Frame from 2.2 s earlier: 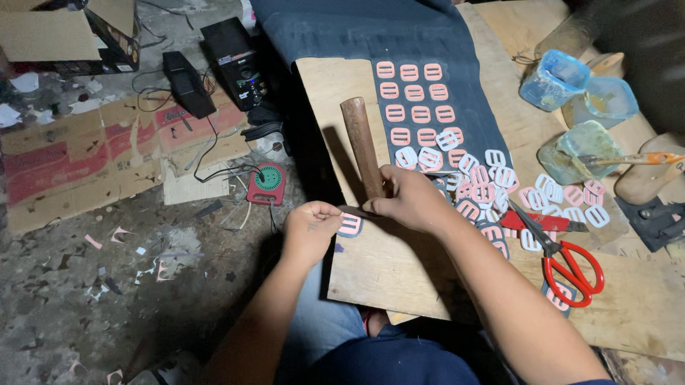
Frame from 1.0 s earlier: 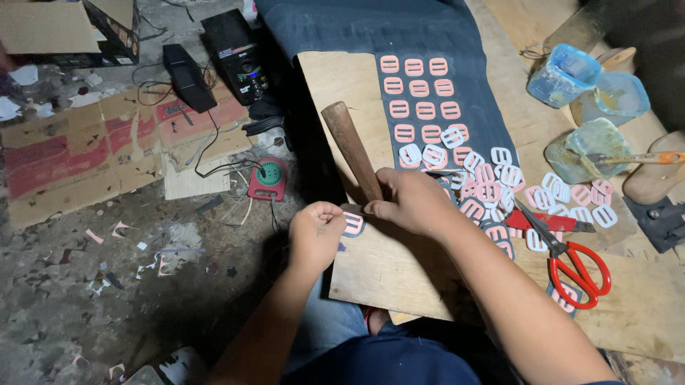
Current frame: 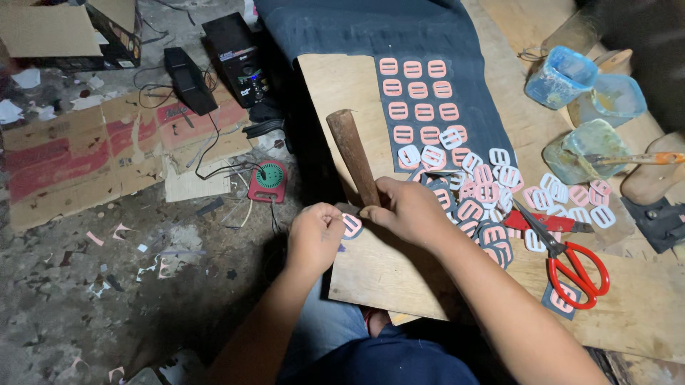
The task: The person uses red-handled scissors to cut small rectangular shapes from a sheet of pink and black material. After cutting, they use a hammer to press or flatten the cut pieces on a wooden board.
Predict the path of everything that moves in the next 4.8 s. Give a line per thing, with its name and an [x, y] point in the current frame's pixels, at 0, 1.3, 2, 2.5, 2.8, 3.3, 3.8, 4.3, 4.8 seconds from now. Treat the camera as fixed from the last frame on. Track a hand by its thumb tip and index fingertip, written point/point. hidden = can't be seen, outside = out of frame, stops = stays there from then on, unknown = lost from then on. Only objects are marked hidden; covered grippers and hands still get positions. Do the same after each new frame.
wooden-handled hammer: [359, 169] [364, 172] [357, 169] [358, 169] [355, 169] [350, 174] [352, 177] [363, 180] [365, 183]

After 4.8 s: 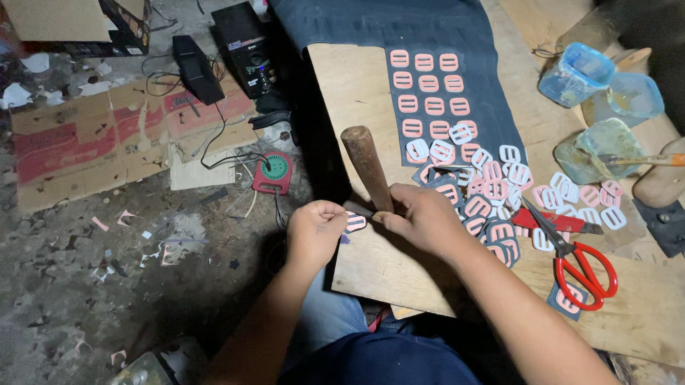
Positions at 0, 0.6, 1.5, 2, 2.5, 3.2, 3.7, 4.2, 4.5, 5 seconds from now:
wooden-handled hammer: [371, 176] [369, 171] [370, 171] [359, 166] [361, 169] [364, 171] [373, 174] [371, 175] [368, 171] [363, 170]

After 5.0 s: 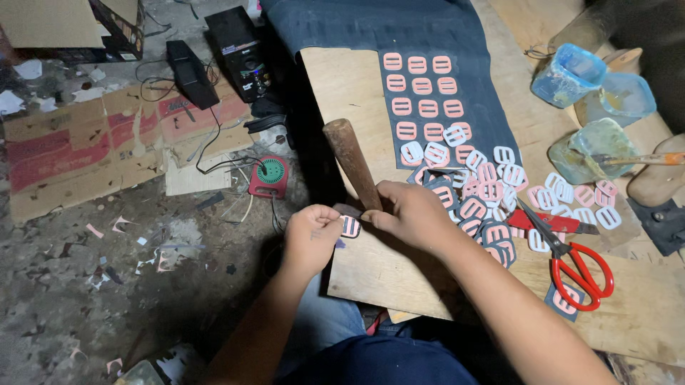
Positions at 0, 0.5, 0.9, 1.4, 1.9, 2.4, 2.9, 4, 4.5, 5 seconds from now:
wooden-handled hammer: [358, 173] [361, 172] [352, 185] [343, 185] [340, 190] [348, 200] [527, 247] [459, 262] [453, 259] [459, 280]
pink buckle with folded black edge: [349, 227] [351, 227] [352, 228] [352, 229] [353, 230] [354, 231] [353, 226] [432, 260] stops
left hand: [342, 220]/[342, 217] [342, 221]/[341, 222] [340, 221]/[337, 221] [341, 225]/[339, 224] [345, 230]/[342, 226] [344, 231]/[338, 231] [358, 240]/[344, 225] [428, 274]/[433, 261] stops
right hand: [368, 218]/[378, 204] [374, 220]/[385, 205] [373, 223]/[384, 207] [369, 223]/[379, 206] [369, 224]/[375, 206] [379, 229]/[381, 209] [487, 241]/[489, 218] [456, 281]/[462, 276] [450, 276]/[449, 260] [452, 290]/[459, 257]

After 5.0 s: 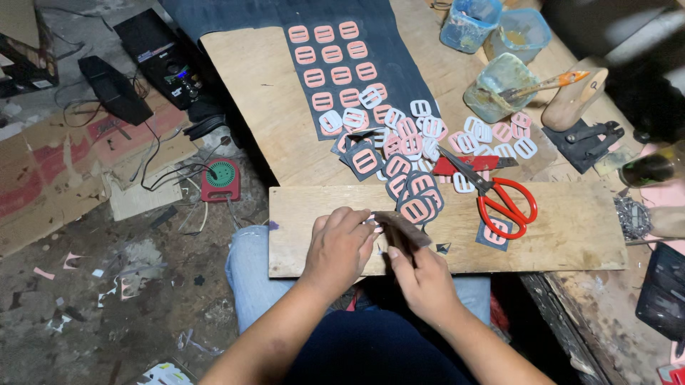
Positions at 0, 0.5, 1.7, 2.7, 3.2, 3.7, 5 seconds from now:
wooden-handled hammer: [402, 237] [426, 248] [412, 246] [419, 252] [428, 255] [434, 257] [448, 282]
pink buckle with folded black edge: [374, 224] [370, 222] [364, 228] [363, 229] [363, 224] [390, 248] [406, 289]
left hand: [375, 239]/[374, 228] [378, 238]/[367, 229] [373, 239]/[366, 217] [374, 244]/[352, 226] [364, 234]/[363, 219] [372, 250]/[380, 241] [392, 286]/[396, 277]
right hand: [397, 249]/[399, 216] [417, 244]/[411, 226] [403, 244]/[395, 231] [409, 254]/[401, 250] [415, 260]/[408, 249] [418, 254]/[421, 237] [415, 291]/[414, 286]

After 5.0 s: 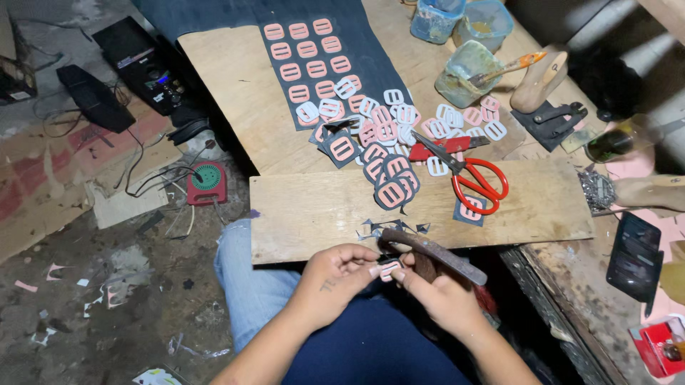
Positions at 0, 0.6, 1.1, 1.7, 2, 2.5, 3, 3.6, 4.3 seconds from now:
wooden-handled hammer: [430, 263] [463, 187] [498, 194] [548, 198] [544, 197] [544, 208] stops
pink buckle with folded black edge: [390, 269] [405, 245] [419, 224] stops
wooden board: [424, 212] [420, 212] [416, 222] [404, 229] [410, 237] [416, 237] [418, 240] [423, 246] [417, 240]
red-handled scissors: [461, 169] [461, 169] [461, 169] [461, 169] [461, 169] [449, 174] [460, 142] [465, 146] [465, 146]
red utility knife: [448, 145] [448, 145] [448, 145] [448, 145] [448, 145] [448, 145] [448, 145] [436, 148] [434, 136]
left hand: [376, 268]/[380, 260] [261, 237]/[257, 228] [261, 224]/[267, 223] [261, 230]/[276, 232] [261, 253]/[277, 254] [261, 259]/[275, 259] [259, 264]/[274, 265] [262, 271]/[273, 266] [263, 258]/[267, 261]
right hand: [399, 274]/[399, 270] [448, 204]/[457, 188] [487, 198]/[502, 188] [522, 189]/[543, 170] [526, 187]/[539, 169] [474, 200]/[478, 183] [439, 186]/[447, 171] [413, 179]/[413, 167] [444, 217]/[469, 202]

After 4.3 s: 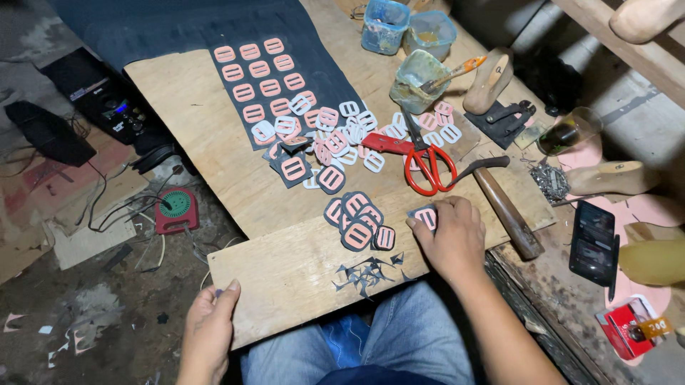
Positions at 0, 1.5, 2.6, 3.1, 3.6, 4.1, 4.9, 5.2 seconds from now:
wooden-handled hammer: [502, 204] [496, 243] [431, 295] [438, 298] [428, 293] stops
wooden board: [391, 248] [389, 317] [337, 326] [343, 333] stops
pink buckle on square black backing: [425, 218] [362, 169] stops
bunch of black-backed pink buckles: [353, 219] [353, 219] [353, 219] [301, 319] [309, 310] [316, 318] [305, 217] [298, 191]
left hand: [234, 283]/[240, 285] [210, 340]/[225, 336] [178, 359]/[154, 358] [312, 330]/[273, 292] [314, 315]/[277, 286] [322, 308]/[284, 288] [310, 213]/[282, 193] [299, 194]/[277, 175]
right hand: [412, 223]/[435, 206] [494, 259]/[510, 238] [432, 299]/[423, 293] [423, 307]/[425, 299] stops

